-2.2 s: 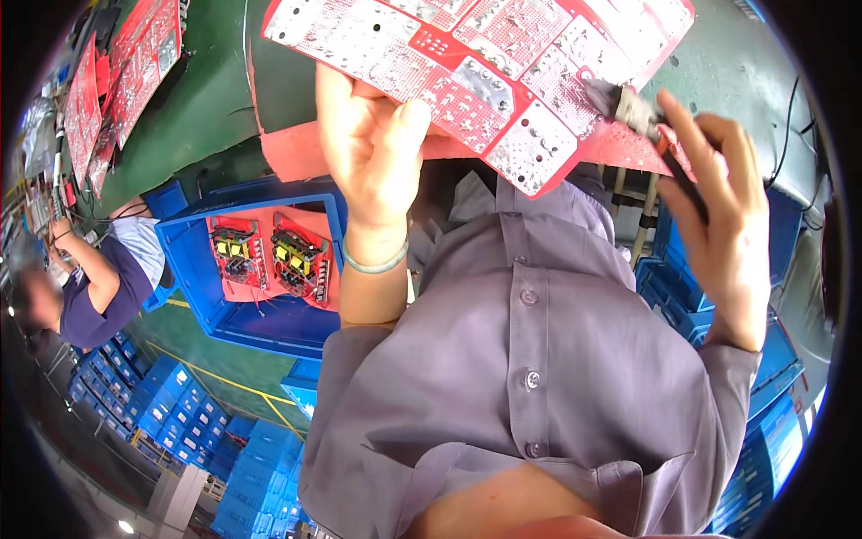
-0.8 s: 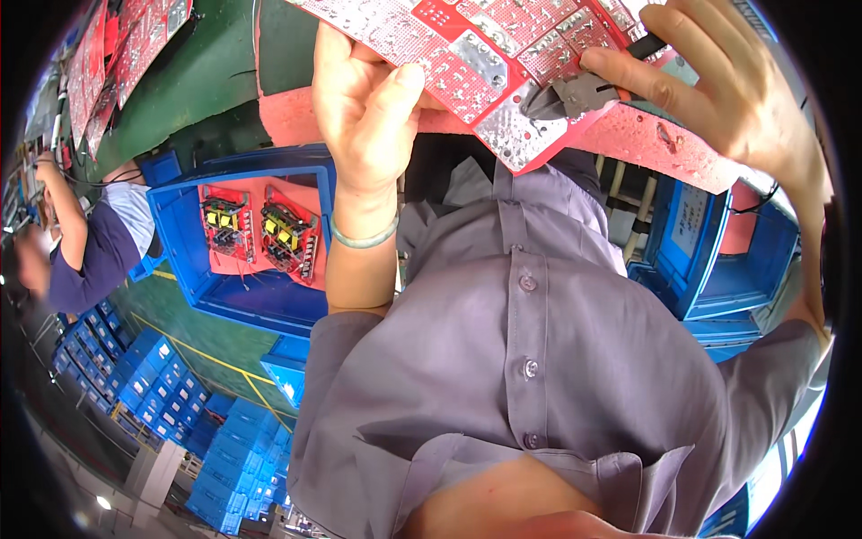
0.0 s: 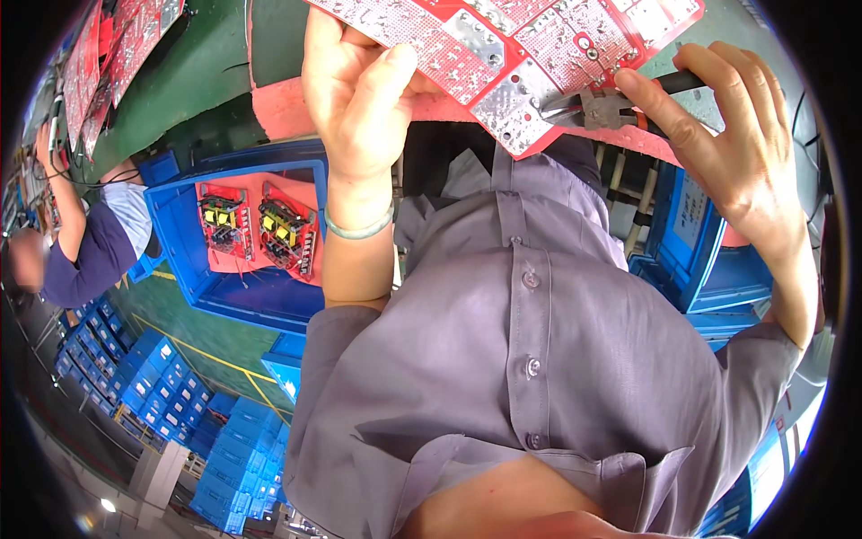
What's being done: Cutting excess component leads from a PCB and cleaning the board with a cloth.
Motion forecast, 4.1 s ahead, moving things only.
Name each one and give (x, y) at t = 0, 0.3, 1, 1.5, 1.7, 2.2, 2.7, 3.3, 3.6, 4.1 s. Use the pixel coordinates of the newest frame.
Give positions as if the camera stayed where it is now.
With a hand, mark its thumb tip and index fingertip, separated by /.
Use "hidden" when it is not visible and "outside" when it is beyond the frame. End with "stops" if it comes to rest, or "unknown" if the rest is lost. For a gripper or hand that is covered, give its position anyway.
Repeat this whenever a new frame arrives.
red printed circuit board: (519, 34) (516, 37) (514, 16) (508, 9) (508, 1) (491, 4) (481, 9) (457, 5) stops
black-handled diagonal cutters: (609, 109) (604, 105) (676, 111) (644, 129) (642, 126) (669, 88) (646, 59) (641, 54) (633, 51) (629, 56)
left hand: (377, 50)/outside (377, 53)/outside (400, 54)/outside (389, 64)/outside (391, 65)/outside (336, 19)/outside (328, 20)/outside outside stops
right hand: (686, 122)/(633, 67) (679, 117)/(625, 63) (698, 154)/(694, 92) (669, 183)/(669, 108) (676, 179)/(672, 104) (705, 123)/(695, 48) (689, 82)/(666, 10) (691, 92)/(662, 11) (690, 90)/(656, 11) (683, 89)/(643, 12)

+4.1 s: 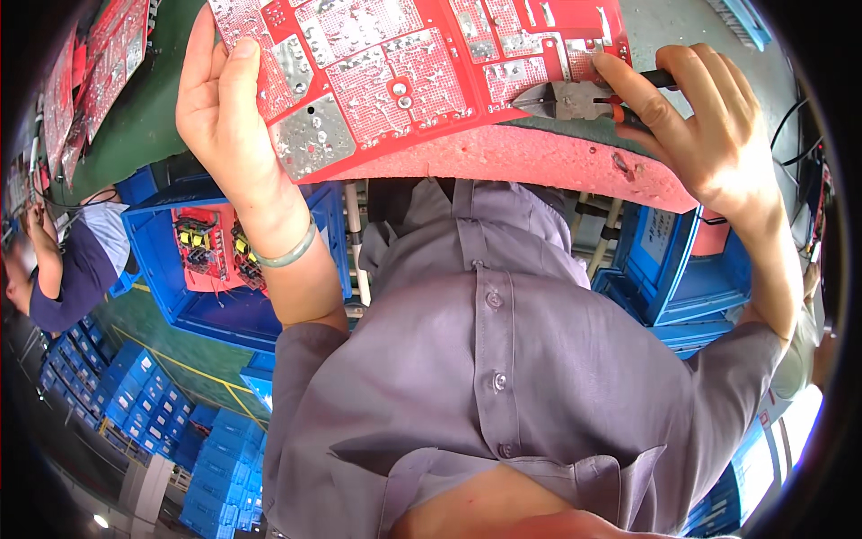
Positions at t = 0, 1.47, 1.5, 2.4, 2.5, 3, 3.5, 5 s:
red printed circuit board: (407, 54) (404, 51) (405, 50) (420, 49) (426, 48) (425, 58) stops
black-handled diagonal cutters: (582, 101) (601, 95) (602, 95) (587, 117) (573, 97) (561, 98) (549, 134) (543, 103)
left hand: (233, 44)/(219, 8) (238, 44)/(217, 5) (239, 44)/(219, 4) (251, 34)/outside (252, 34)/outside (247, 42)/outside (253, 41)/outside (256, 35)/outside
right hand: (642, 129)/(599, 56) (651, 120)/(633, 58) (651, 120)/(635, 58) (634, 145)/(607, 72) (624, 134)/(593, 52) (619, 124)/(580, 52) (607, 140)/(557, 77) (602, 123)/(551, 55)

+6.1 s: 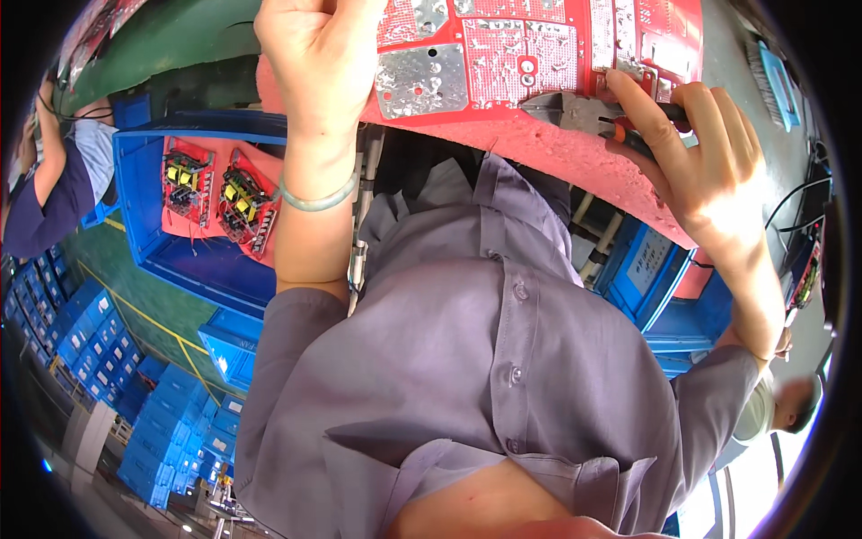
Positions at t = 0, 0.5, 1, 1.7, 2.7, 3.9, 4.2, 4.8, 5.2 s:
red printed circuit board: (536, 40) (537, 37) (537, 28) (538, 28) outside outside outside (505, 12) (498, 30)
black-handled diagonal cutters: (590, 116) (573, 117) (556, 164) (552, 116) (725, 98) stops
light blue scrub brush: (774, 84) (774, 84) (774, 84) (774, 84) (774, 84) (527, 75) (610, 14) (762, 84) (772, 77)
left hand: outside outside outside outside outside outside (356, 4)/outside (317, 18)/outside (321, 35)/outside
right hand: (641, 146)/(620, 74) (630, 146)/(602, 67) (617, 162)/(585, 104) (608, 143)/(572, 67) (750, 101)/(774, 75) (573, 147)/(582, 48) (649, 91)/(685, 4) unknown

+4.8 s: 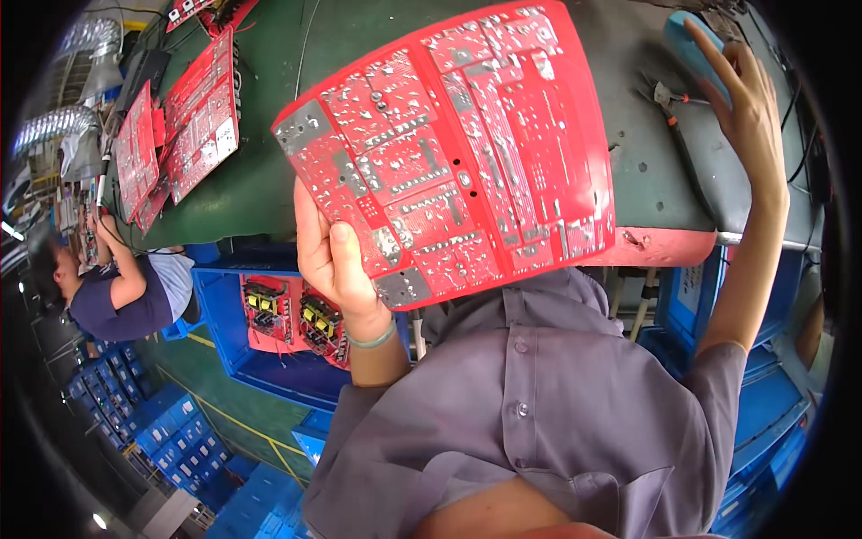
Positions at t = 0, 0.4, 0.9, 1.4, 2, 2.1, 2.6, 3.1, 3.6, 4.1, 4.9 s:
red printed circuit board: (451, 159) (454, 174) (456, 176) (457, 172) (461, 179) (455, 181) (452, 180) (441, 179) (439, 176) (429, 177) (421, 179)
black-handled diagonal cutters: (667, 102) (667, 102) (669, 131) (624, 96) (621, 61) (602, 83) (549, 104) (498, 140) (495, 101) (521, 112) (518, 117)
light blue scrub brush: (698, 51) (699, 32) stops
left hand: (333, 219)/(304, 166) (340, 225)/(301, 173) (342, 231)/(302, 176) (348, 235)/(302, 183) (356, 233)/(312, 181) (356, 234)/(312, 180) (359, 228)/(314, 174) (358, 227)/(317, 172) (350, 223)/(319, 167) (351, 232)/(325, 163) (358, 239)/(324, 163)
right hand: (719, 74)/(695, 22) (675, 164)/(693, 83) (689, 186)/(688, 120) (678, 174)/(665, 88) (669, 125)/(649, 52) (661, 140)/(638, 60) (622, 152)/(583, 73) (601, 166)/(527, 95) (594, 137)/(527, 66) (603, 151)/(550, 81) (602, 157)/(539, 90)

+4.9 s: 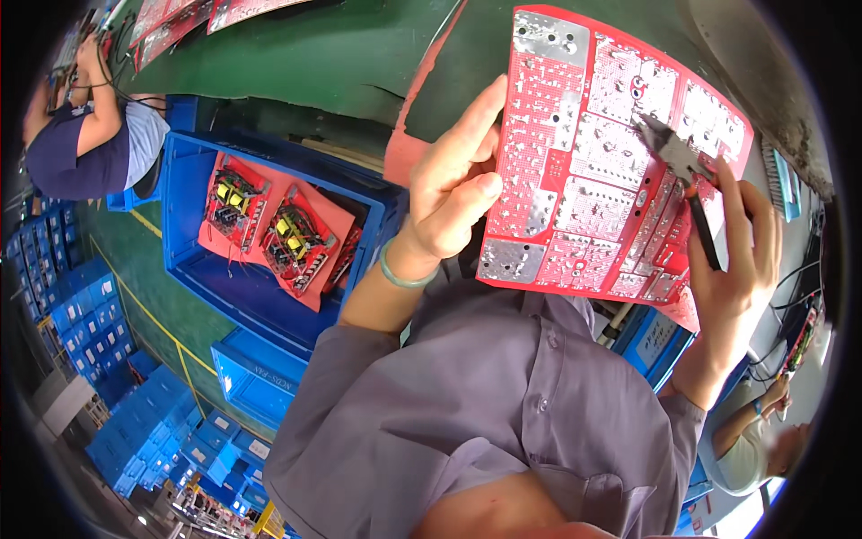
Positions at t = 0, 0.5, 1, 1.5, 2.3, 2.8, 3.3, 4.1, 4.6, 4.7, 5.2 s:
red printed circuit board: (617, 162) (614, 171) (613, 181) (614, 185) (603, 185) (609, 189) (609, 202) (607, 206) (600, 190) (602, 182) (604, 166)
black-handled diagonal cutters: (681, 162) (602, 251) (609, 181) (612, 175) (620, 255) (604, 265) (565, 319) (638, 290) (715, 258) (737, 246) (742, 204)
left hand: (500, 174)/(494, 68) (490, 164)/(495, 64) (505, 155)/(513, 61) (510, 153)/(517, 61) (496, 150)/(503, 63) (499, 148)/(504, 63) (495, 147)/(503, 61) (489, 150)/(491, 57) (475, 143)/(472, 57) (470, 152)/(468, 58) (503, 157)/(462, 61)
right hand: (708, 228)/(719, 164) (659, 288)/(650, 223) (681, 247)/(665, 173) (695, 251)/(670, 175) (664, 292)/(667, 243) (651, 307)/(645, 260) (613, 342)/(604, 305) (653, 327)/(672, 292) (704, 294)/(731, 271) (718, 282)/(744, 260) (731, 235)/(751, 218)

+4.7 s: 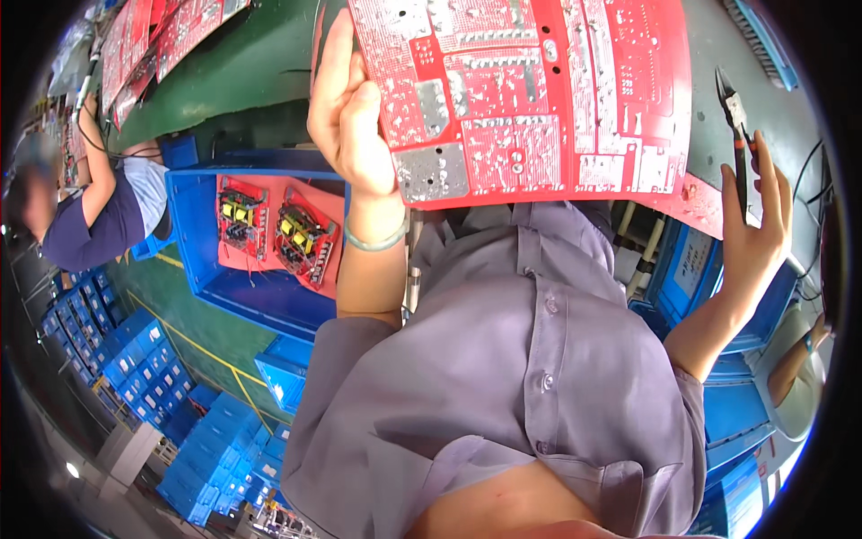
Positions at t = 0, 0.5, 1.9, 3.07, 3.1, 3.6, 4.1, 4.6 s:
red printed circuit board: (528, 70) (522, 53) (538, 67) (515, 69) (512, 70) (508, 71) (507, 71) (510, 64)
black-handled diagonal cutters: (737, 115) (726, 67) (637, 156) (652, 133) (647, 133) (672, 139) (644, 182) (710, 125)
left hand: (364, 86)/(344, 12) (392, 77)/(336, 16) (468, 165)/(279, 51) (403, 112)/(314, 37) (401, 110)/(317, 37) (388, 96)/(324, 26) (385, 88)/(338, 18) (382, 96)/(328, 29)
right hand: (731, 166)/(751, 128) (728, 107)/(742, 81) (684, 237)/(696, 155) (701, 192)/(703, 129) (698, 191)/(698, 128) (709, 196)/(714, 135) (698, 221)/(696, 165) (721, 185)/(736, 128)

